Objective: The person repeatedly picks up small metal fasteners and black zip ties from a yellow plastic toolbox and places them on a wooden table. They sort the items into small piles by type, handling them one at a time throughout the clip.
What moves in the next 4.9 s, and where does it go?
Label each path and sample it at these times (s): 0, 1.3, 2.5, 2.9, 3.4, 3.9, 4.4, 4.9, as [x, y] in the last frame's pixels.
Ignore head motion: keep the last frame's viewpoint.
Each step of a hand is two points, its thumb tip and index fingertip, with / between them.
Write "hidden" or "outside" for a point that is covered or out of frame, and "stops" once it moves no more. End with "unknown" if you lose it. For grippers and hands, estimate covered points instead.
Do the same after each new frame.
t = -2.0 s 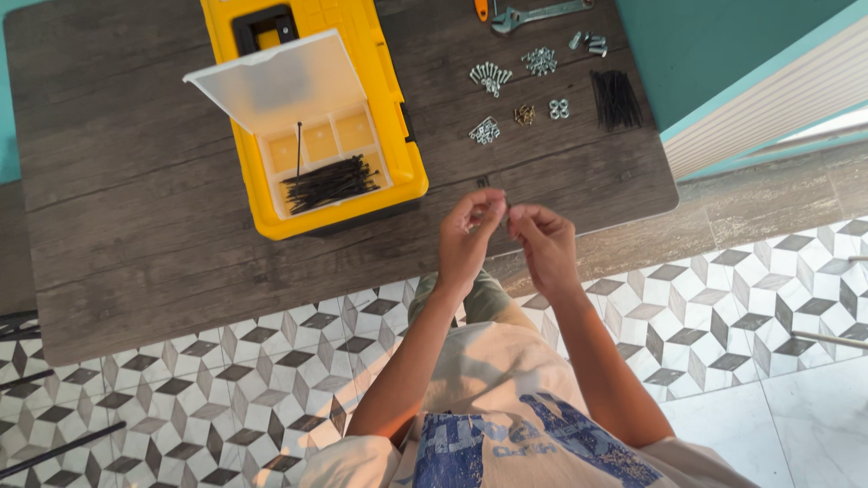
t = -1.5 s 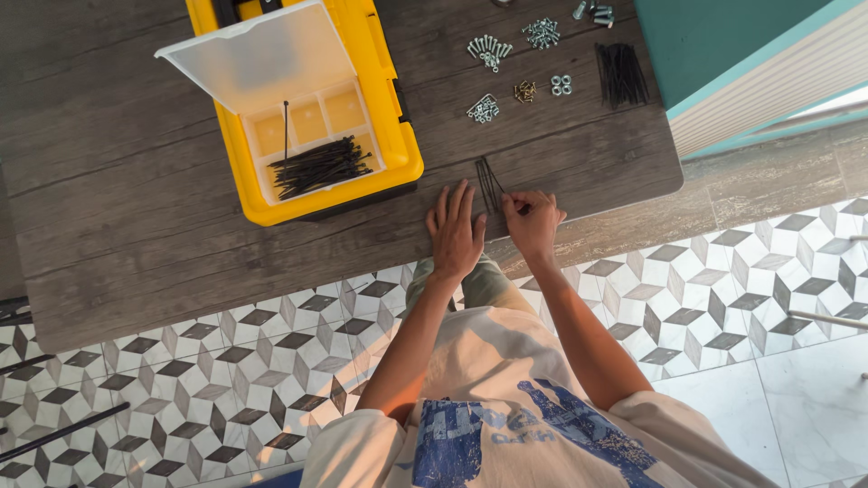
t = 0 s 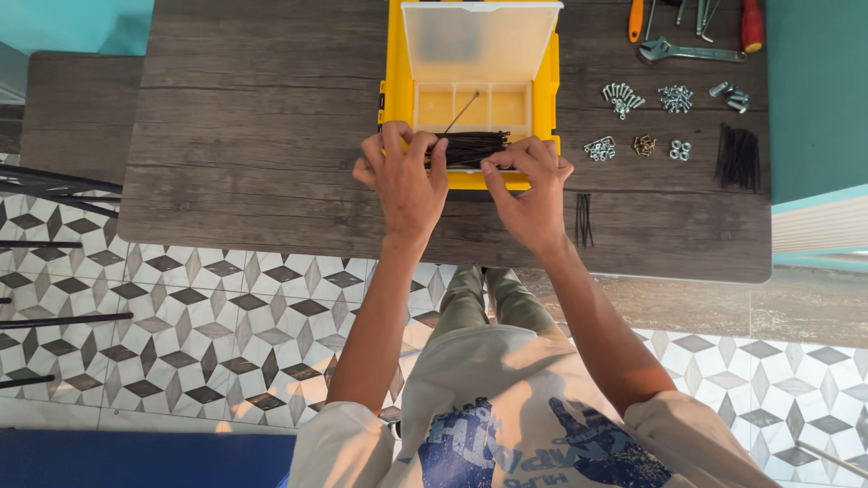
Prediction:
black zip tie: [458, 115] [633, 203] [619, 204] [588, 216] [579, 218] hidden hidden hidden
left hand: [443, 145]/[435, 148] [613, 229]/[620, 231] [591, 236]/[593, 222] [559, 238]/[556, 209] [563, 240]/[565, 209] [553, 232]/[557, 215] [469, 161]/[468, 149] [470, 162]/[470, 150]
right hand: [485, 169]/[489, 165] [632, 220]/[625, 218] [624, 215]/[620, 213] [592, 226]/[595, 219] [588, 231]/[586, 217] [590, 201]/[589, 188] [505, 163]/[498, 146] [506, 152]/[503, 141]

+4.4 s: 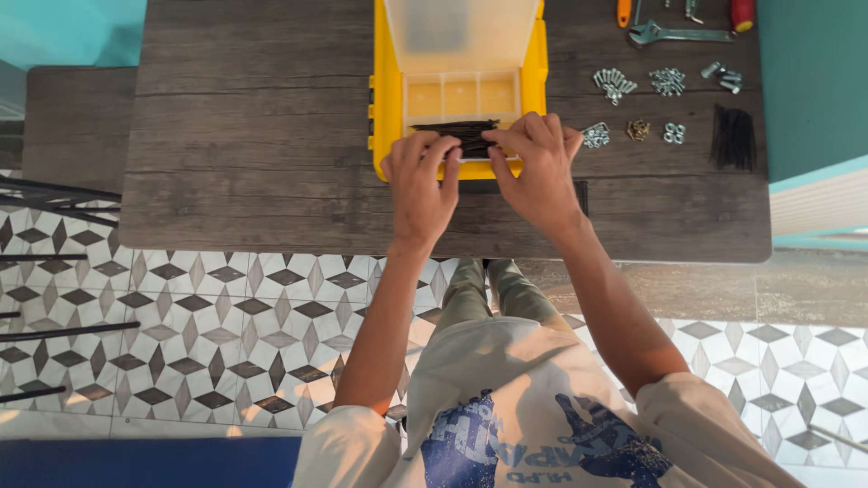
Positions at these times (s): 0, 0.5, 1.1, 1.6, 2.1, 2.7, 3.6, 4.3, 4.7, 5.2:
black zip tie: hidden hidden [562, 171] [610, 186] [622, 187] [583, 205] [581, 205] hidden hidden hidden
left hand: [457, 154]/[456, 141] [459, 154]/[458, 142] [553, 194]/[548, 186] [611, 201]/[605, 195] [622, 205]/[615, 196] [559, 231]/[557, 199] [563, 229]/[564, 202] [468, 150]/[469, 135] [471, 150]/[472, 137] [539, 167]/[537, 155]
right hand: [494, 154]/[486, 137] [494, 142]/[491, 132] [572, 186]/[572, 173] [594, 231]/[608, 218] [615, 222]/[616, 217] [585, 227]/[589, 219] [598, 221]/[594, 198] [518, 149]/[514, 133] [519, 141]/[517, 136] [563, 159]/[560, 145]

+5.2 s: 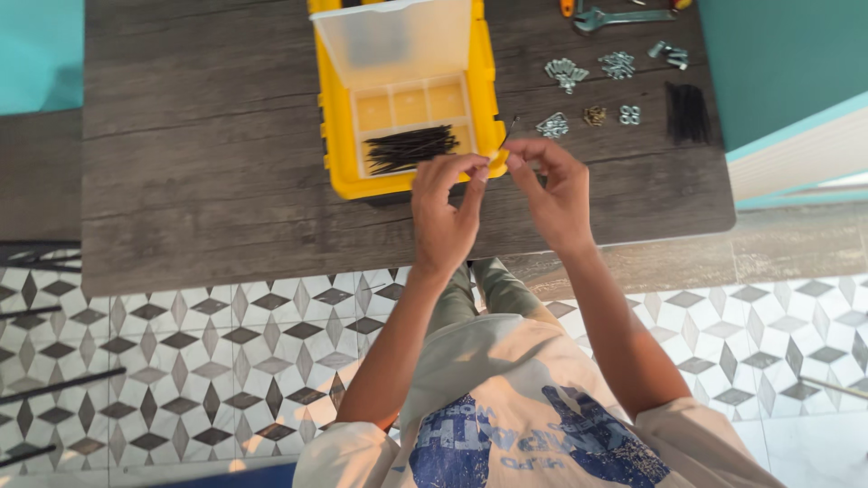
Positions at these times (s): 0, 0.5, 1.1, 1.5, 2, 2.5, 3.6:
black zip tie: [503, 141] [576, 167] [587, 173] [588, 171] [558, 180] [550, 191] hidden
left hand: [486, 173]/[482, 161] [577, 196]/[572, 185] [591, 197]/[581, 189] [589, 195]/[582, 185] [533, 216]/[525, 185] [532, 223]/[525, 192] [425, 151]/[422, 136]
right hand: [511, 160]/[507, 146] [571, 214]/[578, 199] [579, 215]/[582, 203] [578, 213]/[580, 203] [563, 202]/[564, 196] [558, 212]/[559, 204] [463, 142]/[460, 129]

